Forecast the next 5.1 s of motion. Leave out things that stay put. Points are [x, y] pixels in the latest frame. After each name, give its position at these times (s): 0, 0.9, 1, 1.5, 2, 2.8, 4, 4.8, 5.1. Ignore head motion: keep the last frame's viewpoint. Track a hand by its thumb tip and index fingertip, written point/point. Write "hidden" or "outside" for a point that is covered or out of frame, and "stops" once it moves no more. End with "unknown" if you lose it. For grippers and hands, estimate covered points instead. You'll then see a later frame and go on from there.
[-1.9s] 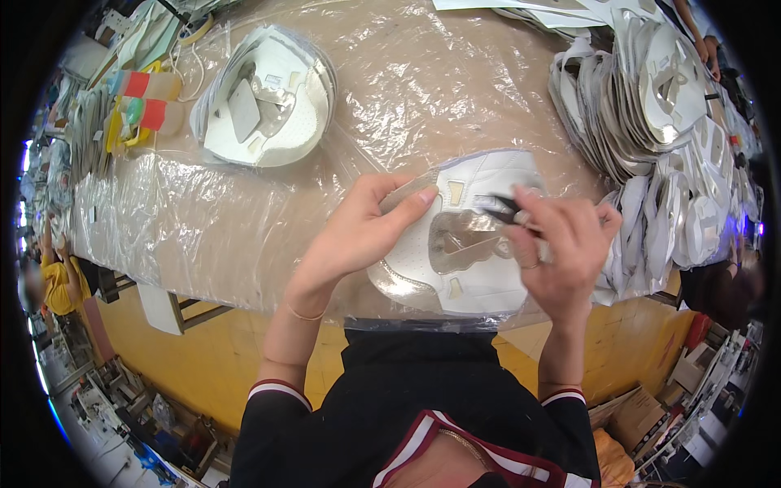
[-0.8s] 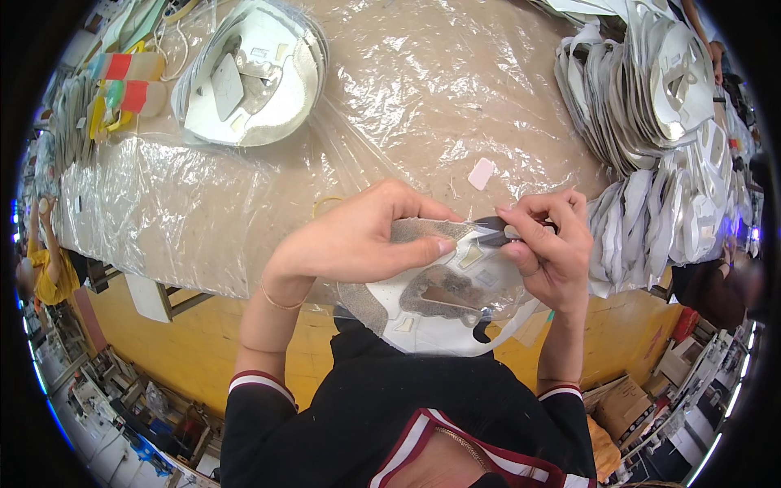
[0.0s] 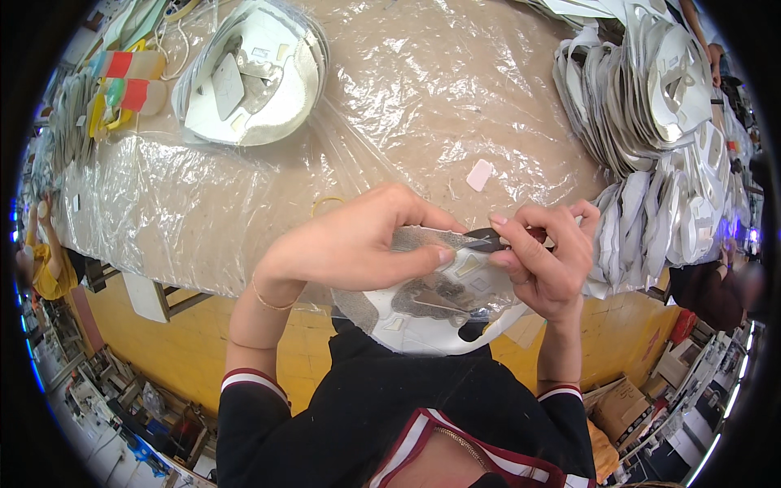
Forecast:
white and gold shoe upper: [433, 293] [428, 296] [430, 295] [443, 287] [445, 288] [444, 283] [447, 274] [442, 268] [441, 268]
red and black thread snips: [502, 239] [506, 244] [494, 243] [509, 250] [492, 259] [493, 243] [513, 231] [536, 231] [508, 241]
left hand: [434, 255]/[444, 235] [440, 268]/[451, 244] [438, 268]/[449, 247] [436, 276]/[457, 258] [437, 277]/[455, 262] [433, 269]/[447, 252] [420, 253]/[440, 237] [411, 237]/[426, 219] [407, 242]/[420, 227]
right hand: [485, 257]/[493, 219] [488, 259]/[496, 227] [489, 256]/[492, 229] [500, 265]/[485, 237] [486, 275]/[470, 251] [487, 256]/[475, 235] [506, 249]/[490, 220] [527, 246]/[518, 215] [503, 260]/[500, 226]

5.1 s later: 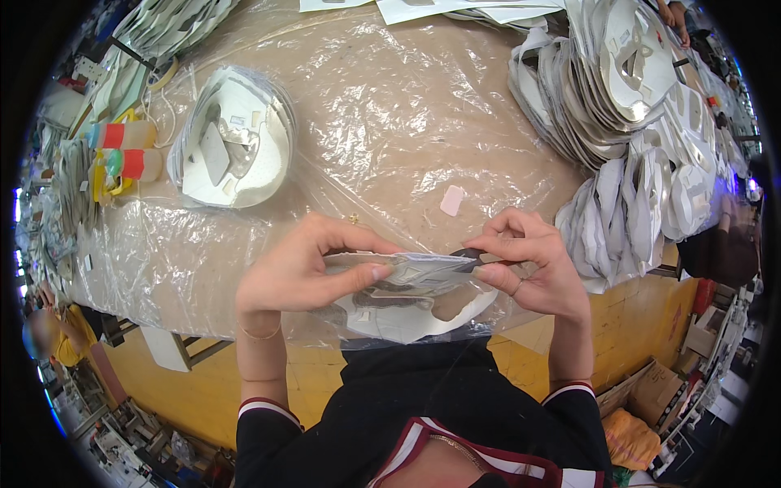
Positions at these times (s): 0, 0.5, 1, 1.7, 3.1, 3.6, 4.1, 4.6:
white and gold shoe upper: [417, 294] [416, 293] [415, 289] [413, 280] [417, 258] [417, 285] [403, 304] [406, 299]
red and black thread snips: [481, 259] [479, 261] [475, 256] [490, 214] [451, 217] [451, 231] [459, 238] [465, 261]
left hand: [383, 276]/[394, 260] [383, 279]/[399, 257] [381, 273]/[395, 256] [376, 253]/[384, 242] [418, 229]/[423, 215] [421, 249]/[422, 235] [419, 261]/[426, 250] [415, 282]/[420, 270]
right hand: [479, 277]/[471, 247] [476, 278]/[464, 254] [472, 271]/[463, 248] [485, 223]/[476, 215] [441, 236]/[447, 198] [455, 247]/[446, 218] [459, 252]/[452, 226] [466, 271]/[449, 254]

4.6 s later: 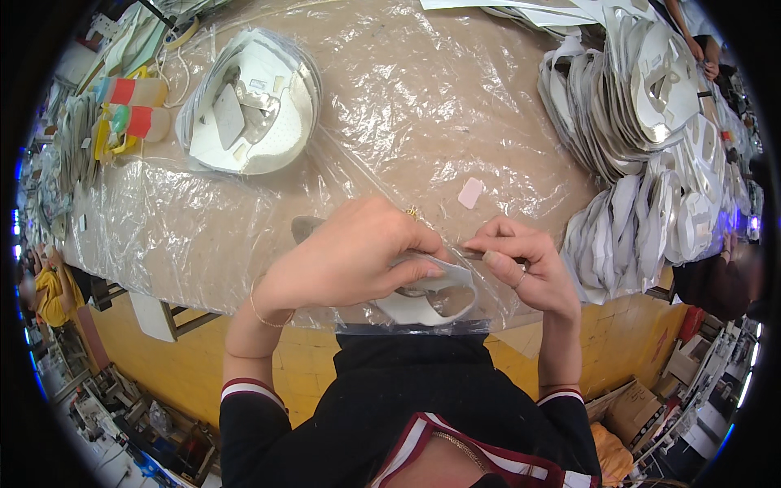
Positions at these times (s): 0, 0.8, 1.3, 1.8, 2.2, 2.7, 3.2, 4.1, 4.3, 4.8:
white and gold shoe upper: [419, 288] [417, 291] [417, 291] [413, 289] [412, 290] [422, 252] [437, 276] [438, 266] stops
red and black thread snips: [482, 255] [473, 263] [473, 264] [474, 237] [493, 222] [513, 228] [531, 250] [501, 236] [497, 236] [492, 246]
left hand: [431, 271]/[436, 259] [429, 273]/[433, 262] [430, 273]/[432, 262] [434, 249]/[433, 240] [436, 248]/[433, 236] [388, 208]/[387, 174] [436, 246]/[443, 233] [441, 235]/[440, 225] stops
right hand: [482, 266]/[467, 247] [471, 274]/[460, 254] [475, 276]/[465, 255] [471, 253]/[470, 220] [487, 233]/[490, 201] [478, 223]/[481, 206] [478, 270]/[495, 213] [481, 258]/[499, 211] [485, 254]/[492, 216] [483, 257]/[485, 235]

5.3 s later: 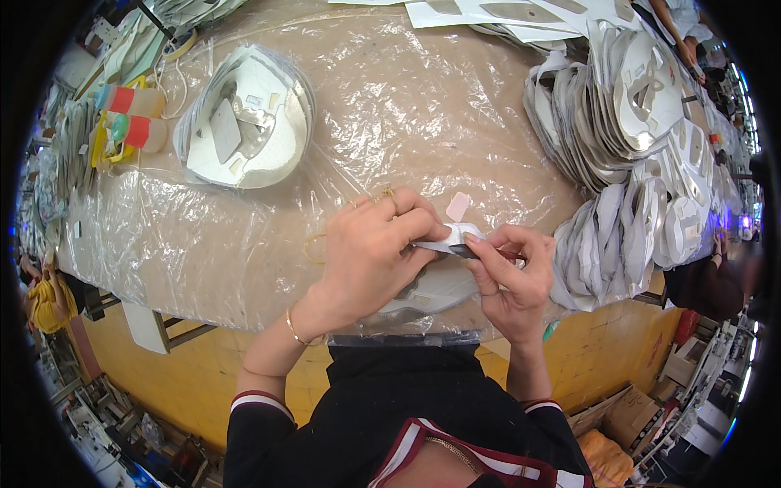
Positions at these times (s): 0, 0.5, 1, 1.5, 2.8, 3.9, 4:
white and gold shoe upper: [430, 278] [425, 273] [408, 256] [413, 245] [667, 249] hidden hidden
red and black thread snips: [475, 250] [519, 248] [498, 225] [503, 242] hidden [509, 215] [507, 211]
left hand: [434, 247]/[434, 235] [429, 233]/[436, 217] [354, 222]/[351, 188] [352, 237]/[351, 215] [398, 258]/[399, 252] [415, 265]/[413, 257] [417, 266]/[416, 258]
right hand: [469, 262]/[469, 238] [489, 256]/[516, 216] [478, 220]/[480, 203] [464, 243]/[489, 197] [685, 202]/[685, 196] [483, 212]/[475, 193] [480, 207]/[472, 188]

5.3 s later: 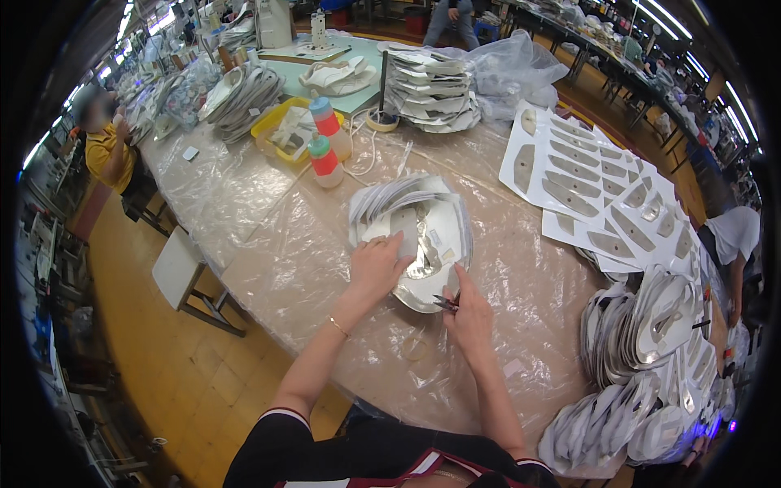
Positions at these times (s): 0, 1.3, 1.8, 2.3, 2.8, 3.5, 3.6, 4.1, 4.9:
red and black thread snips: [449, 304] [537, 350] [518, 391] [521, 385] [498, 376] [521, 358] [516, 357] [456, 353] [481, 358]
white and gold shoe upper: [422, 250] [424, 309] [408, 344] [405, 326] [408, 334] [407, 340] [400, 332] [415, 338] [411, 338]
flat gray rectangular plate: [404, 232] [340, 207] stops
left hand: [411, 258]/[402, 238] [340, 286]/[383, 271] [419, 323]/[441, 307] [443, 343]/[440, 311] [427, 348]/[445, 321] [434, 355]/[442, 319] [415, 336]/[435, 309] [414, 331]/[457, 311] [447, 356]/[443, 304]
right hand: [446, 293]/[460, 265] [501, 340]/[507, 317] [480, 377]/[492, 355] [467, 385]/[494, 344] [474, 357]/[474, 366] [489, 346]/[491, 351] [492, 349]/[490, 347] [449, 360]/[451, 336] [475, 368]/[475, 341]

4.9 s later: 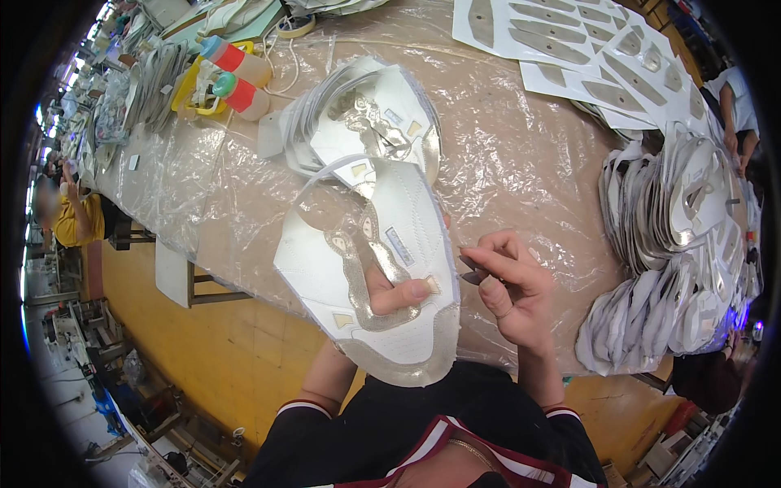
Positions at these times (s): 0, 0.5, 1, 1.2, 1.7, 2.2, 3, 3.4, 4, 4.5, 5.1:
red and black thread snips: [477, 272] [475, 273] [482, 272] [484, 273] [493, 286] [509, 282] [519, 277] [517, 280] [500, 283] [506, 287] [527, 242]
white and gold shoe upper: [372, 271] [383, 277] [389, 278] [388, 279] [379, 270] [368, 270] [377, 266] [384, 266] [397, 267] [383, 267] [399, 283]
left hand: [427, 283]/[414, 206] [438, 283]/[433, 210] [444, 283]/[445, 209] [445, 282]/[444, 210] [436, 275]/[419, 202] [445, 273]/[431, 231] [460, 269]/[445, 233] [465, 270]/[449, 230] [454, 272]/[437, 196] [463, 277]/[450, 235] [472, 314]/[464, 269]
right hand: [471, 287]/[464, 250] [468, 286]/[466, 258] [475, 282]/[475, 255] [478, 283]/[475, 257] [485, 301]/[480, 262] [495, 292]/[503, 266] [505, 289]/[516, 263] [504, 291]/[517, 262] [494, 301]/[489, 270] [502, 299]/[510, 274] [520, 256]/[521, 223]

